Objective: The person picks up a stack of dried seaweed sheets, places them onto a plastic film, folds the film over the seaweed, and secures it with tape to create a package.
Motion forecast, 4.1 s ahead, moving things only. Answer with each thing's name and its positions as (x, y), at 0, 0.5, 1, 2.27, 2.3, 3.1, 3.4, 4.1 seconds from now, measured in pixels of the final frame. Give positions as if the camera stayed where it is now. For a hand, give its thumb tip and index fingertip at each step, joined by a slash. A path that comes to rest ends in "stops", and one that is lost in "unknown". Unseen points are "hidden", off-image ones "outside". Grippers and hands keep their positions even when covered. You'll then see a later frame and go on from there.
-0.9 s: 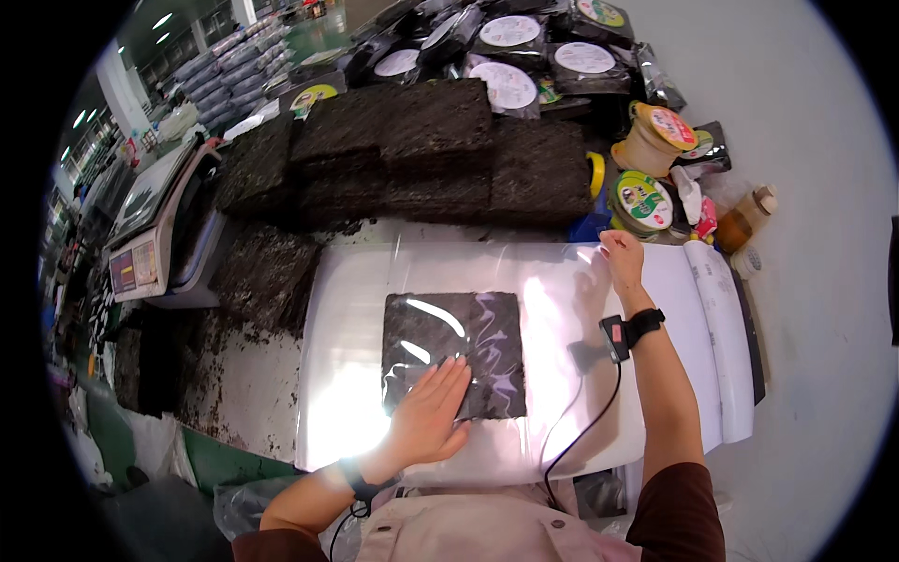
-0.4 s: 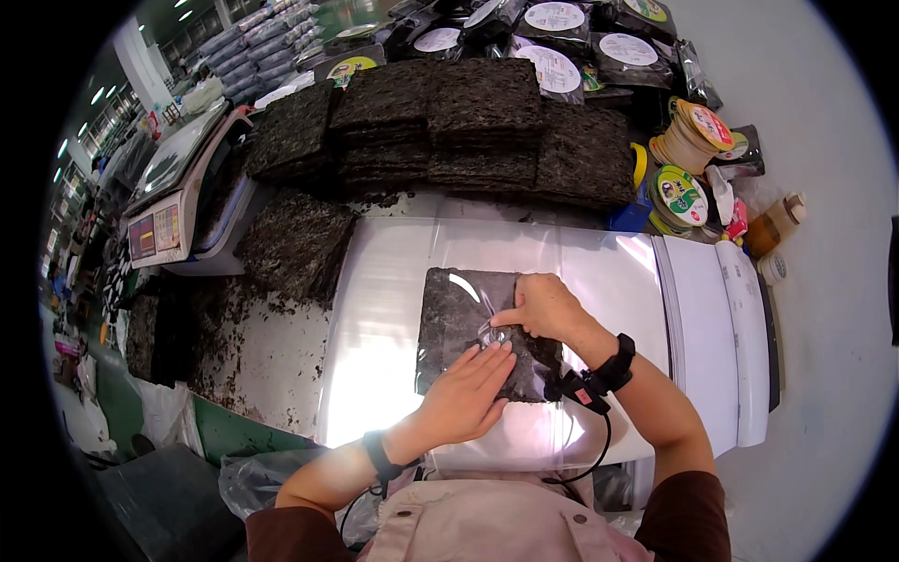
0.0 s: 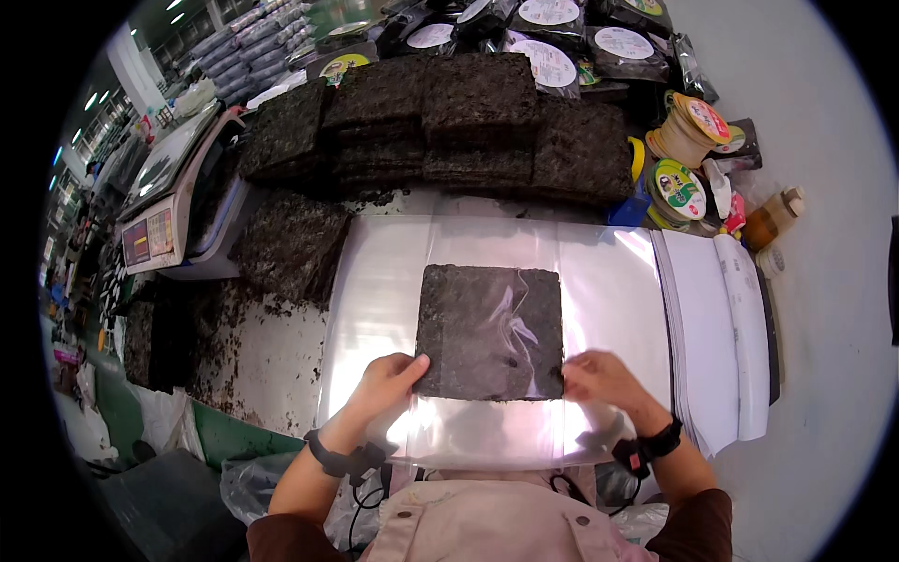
stack of dried seaweed sheets: (490, 333) (491, 321) (508, 332) (499, 391) (499, 391) (506, 366) (504, 360) (510, 357)
clear plastic wrapping film: (490, 337) (491, 325) (508, 326) (498, 403) (498, 399) (508, 370) (507, 348) (513, 363)
left hand: (427, 366)/(420, 365) (447, 397)/(446, 382) (439, 400)/(427, 345) (470, 479)/(494, 439) (468, 481)/(497, 439) (453, 434)/(505, 375) (470, 405)/(474, 336) (475, 418)/(502, 376)
right hand: (560, 369)/(568, 367) (540, 400)/(548, 386) (550, 383)/(579, 306) (532, 413)/(523, 365) (531, 408)/(527, 354) (554, 341)/(560, 296) (547, 402)/(559, 375) (556, 406)/(553, 375)

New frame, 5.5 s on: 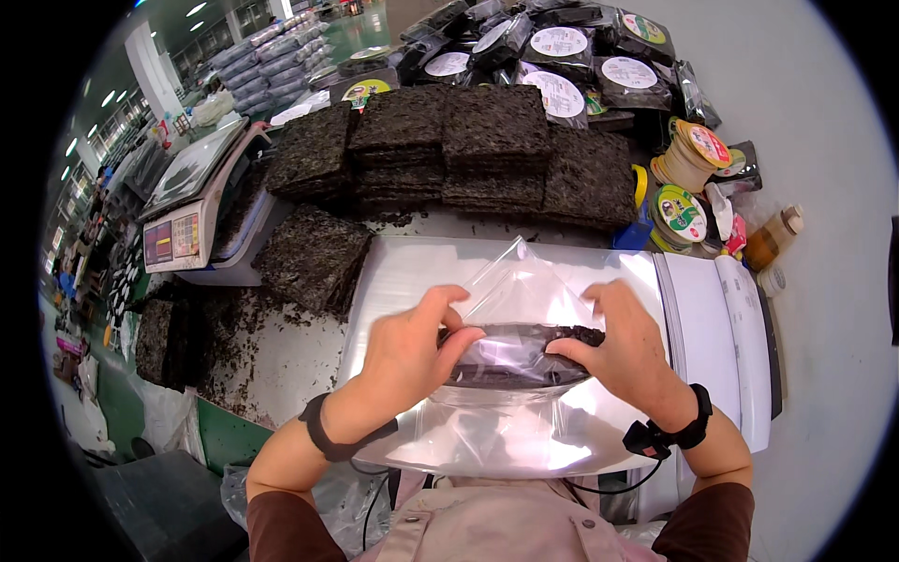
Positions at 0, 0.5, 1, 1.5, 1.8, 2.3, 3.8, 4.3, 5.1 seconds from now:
stack of dried seaweed sheets: (514, 357) (513, 363) (507, 360) (516, 347) (517, 346) (521, 344) (494, 342) (504, 343) (502, 348)
clear plastic wrapping film: (514, 340) (516, 344) (514, 351) (519, 345) (520, 337) (529, 328) (500, 312) (511, 316) (512, 323)
left hand: (470, 331)/(459, 297) (476, 334)/(472, 326) (501, 401)/(526, 379) (488, 353)/(496, 310) (493, 364)/(504, 323) (491, 354)/(503, 319) (484, 313)/(483, 285) (482, 331)/(497, 296) (480, 334)/(501, 293)
right hand: (558, 347)/(578, 305) (564, 337)/(561, 332) (588, 338)/(577, 326) (522, 378)/(510, 384) (516, 370)/(505, 373) (657, 229)/(653, 238) (515, 320)/(535, 319) (511, 369)/(539, 376) (519, 336)/(545, 351)

